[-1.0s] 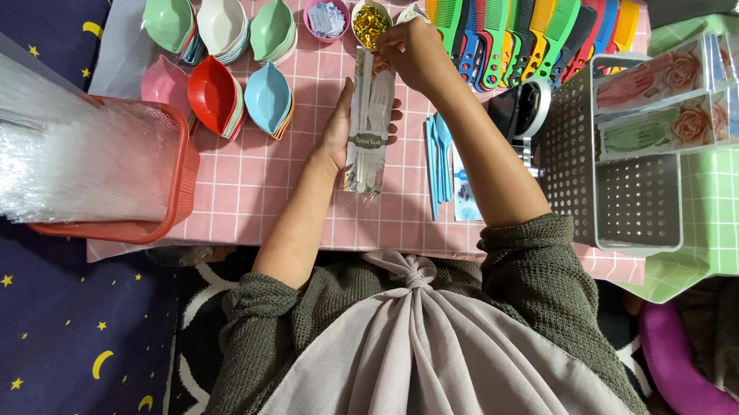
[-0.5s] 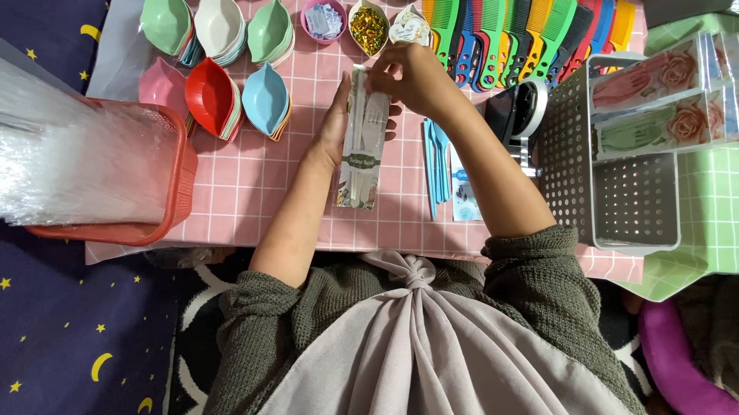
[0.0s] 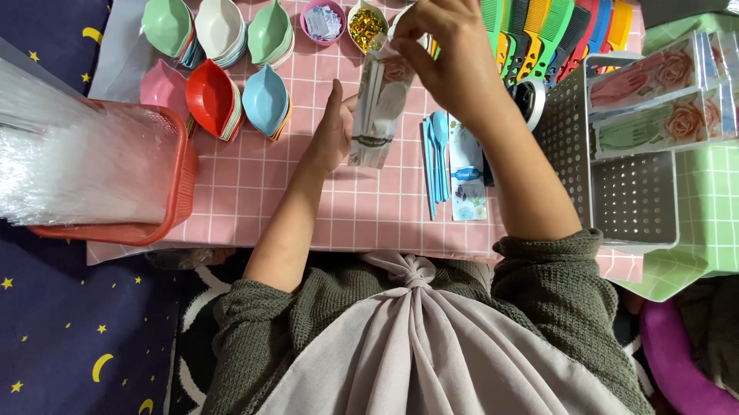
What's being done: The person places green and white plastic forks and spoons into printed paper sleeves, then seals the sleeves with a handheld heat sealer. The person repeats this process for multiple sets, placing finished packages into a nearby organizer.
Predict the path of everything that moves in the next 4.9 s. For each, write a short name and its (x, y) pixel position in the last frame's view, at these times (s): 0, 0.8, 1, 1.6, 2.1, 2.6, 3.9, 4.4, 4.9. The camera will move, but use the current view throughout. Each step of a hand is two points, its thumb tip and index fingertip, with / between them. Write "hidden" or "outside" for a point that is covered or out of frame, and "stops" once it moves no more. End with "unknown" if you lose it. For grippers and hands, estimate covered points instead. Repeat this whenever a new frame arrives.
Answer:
clear packet of white cutlery with rose-printed card: (379, 108) (363, 84) (362, 87) (366, 104) (393, 122) (397, 117) (364, 107) (367, 115) (383, 119)
left hand: (336, 83)/(384, 94) (377, 127)/(375, 114) (382, 129)/(378, 112) (363, 107)/(363, 90) (393, 117)/(395, 104) (397, 99)/(405, 88) (320, 68)/(331, 65) (341, 77)/(332, 69) (373, 99)/(361, 80)
right hand: (396, 40)/(403, 42) (403, 97)/(407, 71) (382, 149)/(375, 139) (386, 147)/(383, 125) (408, 90)/(418, 83) (415, 74)/(415, 72) (398, 161)/(392, 156) (391, 170)/(385, 170) (403, 150)/(396, 128)

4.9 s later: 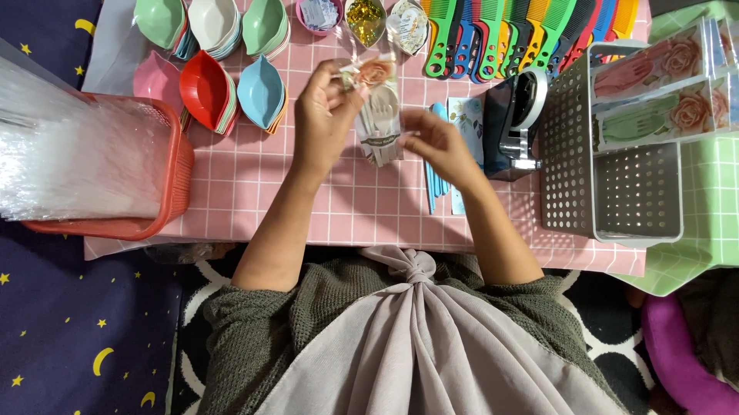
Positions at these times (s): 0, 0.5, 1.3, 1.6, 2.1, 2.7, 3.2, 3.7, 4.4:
clear packet of white cutlery with rose-printed card: (378, 112) (404, 119) (405, 129) (405, 129) (409, 134) (410, 131) (402, 131) (391, 138) (393, 140)
left hand: (367, 91)/(355, 71) (393, 99)/(400, 87) (391, 95)/(387, 93) (386, 97)/(379, 86) (390, 112)/(397, 102) (391, 102)/(392, 101) (400, 138)/(402, 124) (379, 120)/(376, 103) (376, 128)/(377, 124)
right hand: (399, 143)/(392, 121) (442, 85)/(441, 80) (450, 92)/(468, 91) (446, 99)/(451, 88) (440, 113)/(447, 109) (440, 115)/(444, 123) (416, 136)/(404, 134) (416, 115)/(418, 115) (433, 120)/(429, 117)

